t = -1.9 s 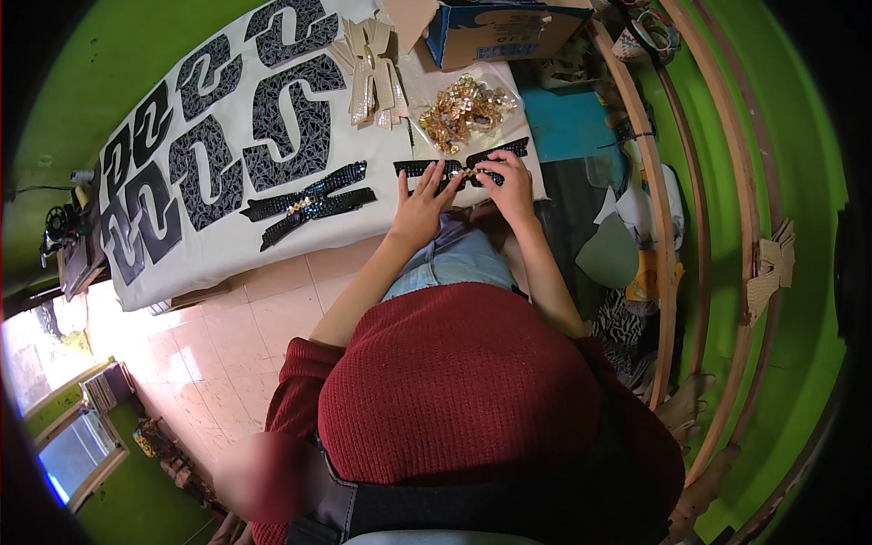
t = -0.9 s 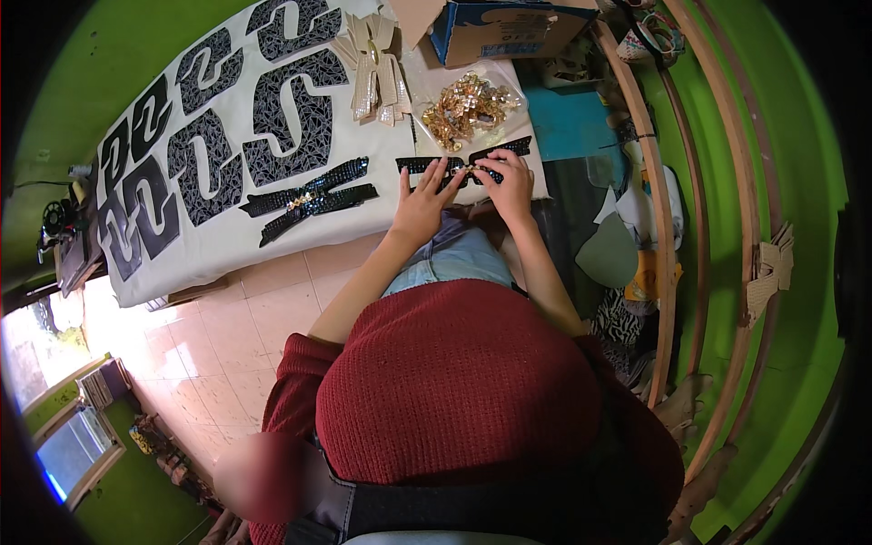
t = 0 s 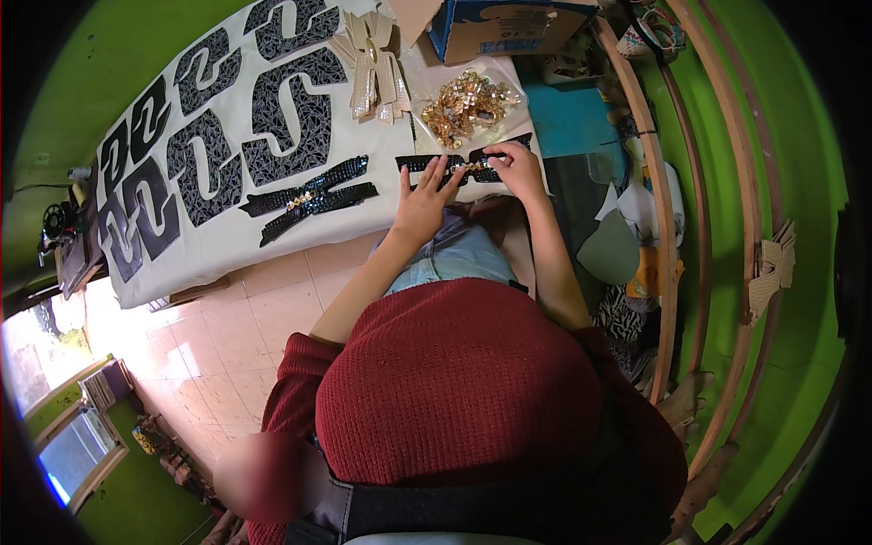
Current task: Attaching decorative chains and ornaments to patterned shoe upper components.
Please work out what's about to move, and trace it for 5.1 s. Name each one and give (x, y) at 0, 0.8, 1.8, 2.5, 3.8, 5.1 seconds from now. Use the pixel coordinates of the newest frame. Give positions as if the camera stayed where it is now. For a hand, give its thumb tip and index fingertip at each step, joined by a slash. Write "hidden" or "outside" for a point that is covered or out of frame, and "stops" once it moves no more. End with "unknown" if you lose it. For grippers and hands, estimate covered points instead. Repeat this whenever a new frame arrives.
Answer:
glossy black X-shaped shoe upper: (465, 169) (465, 170) (469, 168) (468, 170) (462, 180) (306, 201)
gold chain ornament: (471, 166) (469, 167) (471, 167) (467, 170) (463, 180) (303, 201)
right hand: (486, 166)/(486, 152) (479, 171)/(481, 161) (479, 168)/(497, 155) (475, 171)/(497, 160) (492, 188)/(495, 178) (338, 213)/(329, 191)

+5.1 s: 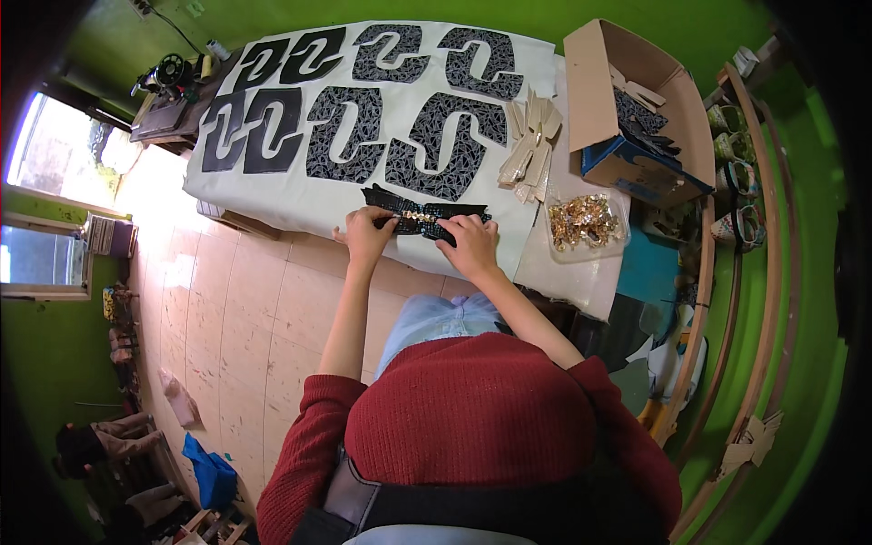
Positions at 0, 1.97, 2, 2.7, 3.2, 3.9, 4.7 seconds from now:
glossy black X-shaped shoe upper: hidden (663, 85) (664, 85) (626, 128) (574, 222) (546, 263) (547, 262)
left hand: (397, 224)/(392, 218) (619, 169)/(619, 135) (619, 168)/(619, 134) (592, 143)/(582, 125) (540, 230)/(535, 209) (517, 263)/(511, 223) (519, 273)/(532, 260)
right hand: (439, 245)/(442, 223) (658, 79)/(657, 82) (660, 77)/(659, 81) (640, 127)/(626, 126) (586, 241)/(591, 242) (557, 274)/(566, 276) (570, 233)/(574, 234)

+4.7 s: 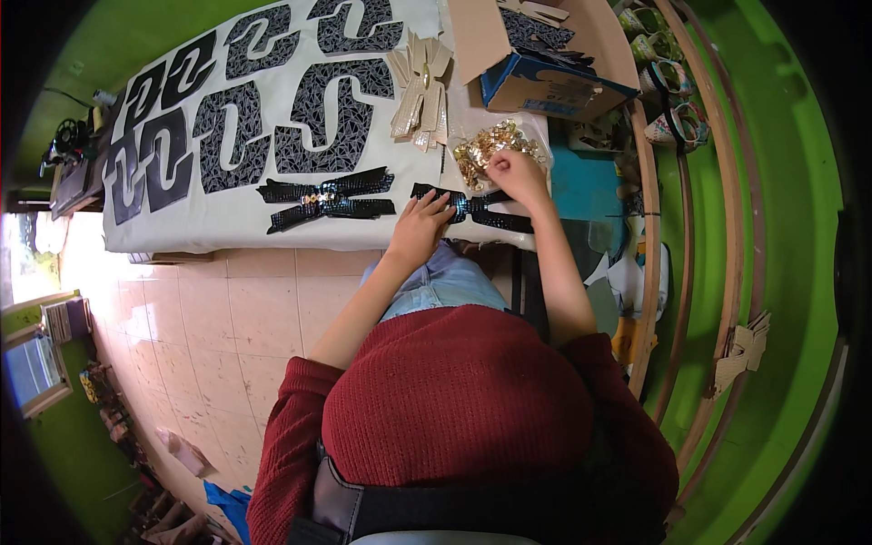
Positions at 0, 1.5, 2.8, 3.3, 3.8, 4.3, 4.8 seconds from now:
gold chain ornament: hidden (524, 190) (466, 208) (465, 206) (471, 207) (469, 207) (462, 209)
left hand: (443, 225)/(454, 207) (461, 152)/(463, 142) (446, 219)/(452, 201) (456, 214)/(450, 199) (459, 211)/(451, 200) (458, 211)/(450, 199) (459, 215)/(443, 192)
right hand: (486, 169)/(491, 169) (531, 189)/(523, 184) (475, 206)/(479, 204) (476, 207)/(481, 205) (495, 200)/(495, 191) (477, 215)/(479, 201) (468, 212)/(486, 204)

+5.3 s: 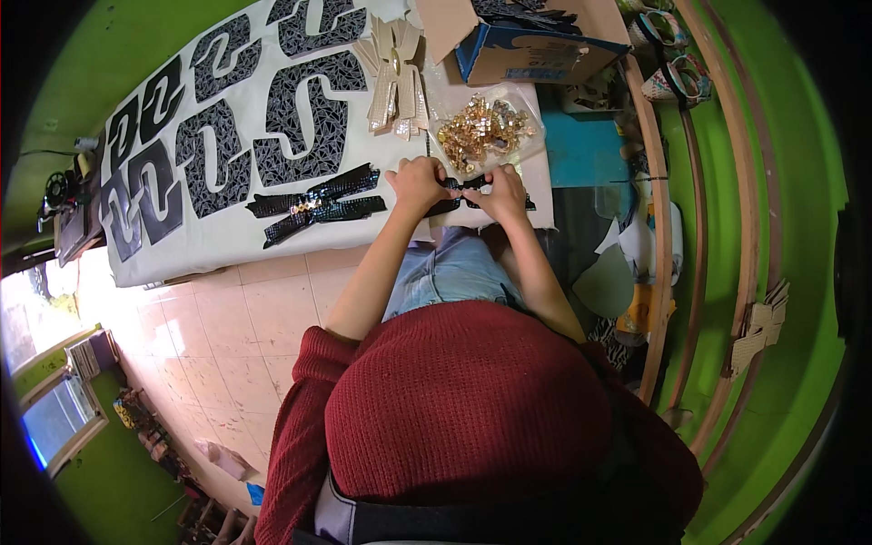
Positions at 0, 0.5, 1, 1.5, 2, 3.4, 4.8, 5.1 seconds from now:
glossy black X-shaped shoe upper: (456, 193) (452, 192) (460, 190) (458, 218) (308, 200) stops
gold chain ornament: (456, 193) (451, 192) (461, 190) (461, 216) (311, 204) (306, 204) stops
left hand: (454, 198)/(438, 180) (453, 197)/(436, 180) (449, 204)/(441, 177) (439, 205)/(443, 206) (288, 196)/(279, 191) (271, 211)/(256, 204) (481, 81)/(482, 35) (478, 75)/(485, 37)
right hand: (466, 193)/(487, 178) (459, 192)/(483, 179) (476, 203)/(486, 186) (474, 218)/(480, 196) (335, 188)/(330, 182) (352, 179)/(340, 166) (535, 32)/(523, 31) (511, 35)/(496, 38)

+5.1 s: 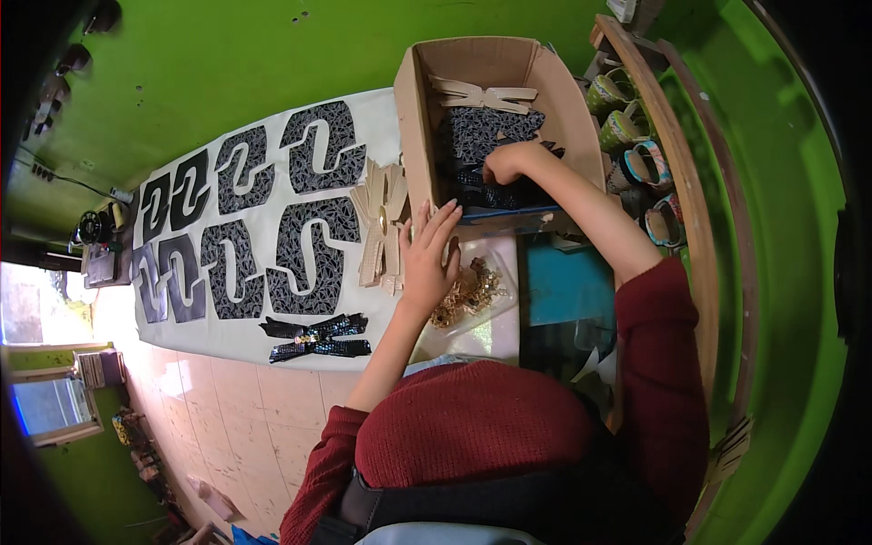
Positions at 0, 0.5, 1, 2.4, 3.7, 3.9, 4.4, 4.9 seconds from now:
glossy black X-shaped shoe upper: (488, 177) (479, 181) (494, 153) (425, 354) stops
gold chain ornament: hidden hidden hidden hidden (474, 266) (474, 266) (526, 264) (498, 314)
left hand: (453, 245)/(459, 210) (458, 245)/(465, 211) (483, 231)/(448, 189) (401, 358)/(393, 339) (424, 331)/(431, 313) (451, 317)/(464, 286) (463, 304)/(478, 278) (424, 303)/(433, 292)
right hand: (497, 181)/(485, 181) (479, 189)/(478, 172) (503, 115)/(499, 112) (460, 332)/(462, 328) (469, 272)/(481, 263) (469, 275)/(475, 268) (510, 264)/(517, 261) (494, 321)/(496, 312)

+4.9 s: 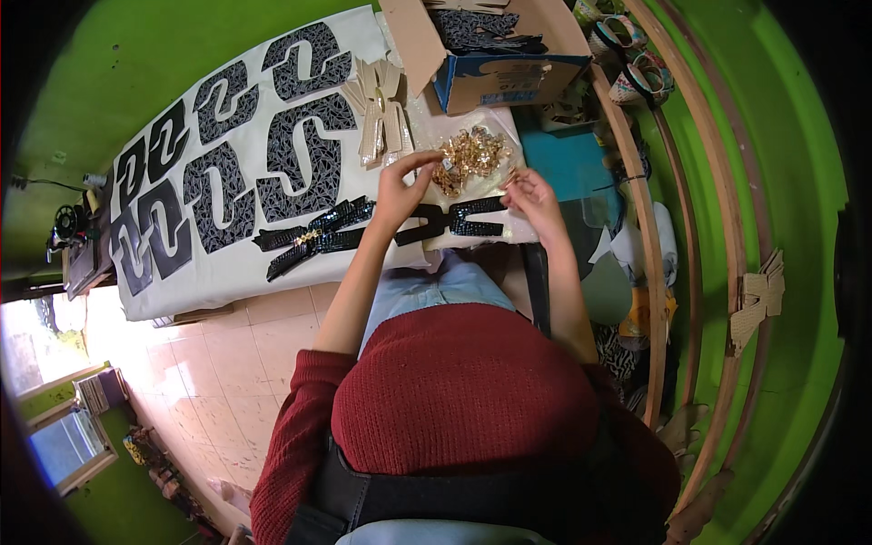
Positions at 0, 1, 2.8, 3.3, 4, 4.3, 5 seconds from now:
gold chain ornament: (511, 178) (442, 220) (446, 217) (452, 218) (448, 218) (450, 217) (444, 225)
left hand: (435, 169)/(442, 157) (428, 234)/(426, 214) (441, 241)/(450, 216) (441, 241)/(448, 217) (440, 238)/(447, 219) (428, 241)/(442, 213) (434, 244)/(443, 227)
right hand: (509, 185)/(508, 179) (455, 222)/(454, 212) (455, 222)/(455, 212) (469, 220)/(465, 200) (453, 218)/(467, 212) (457, 215)/(465, 210) (446, 220)/(463, 217)

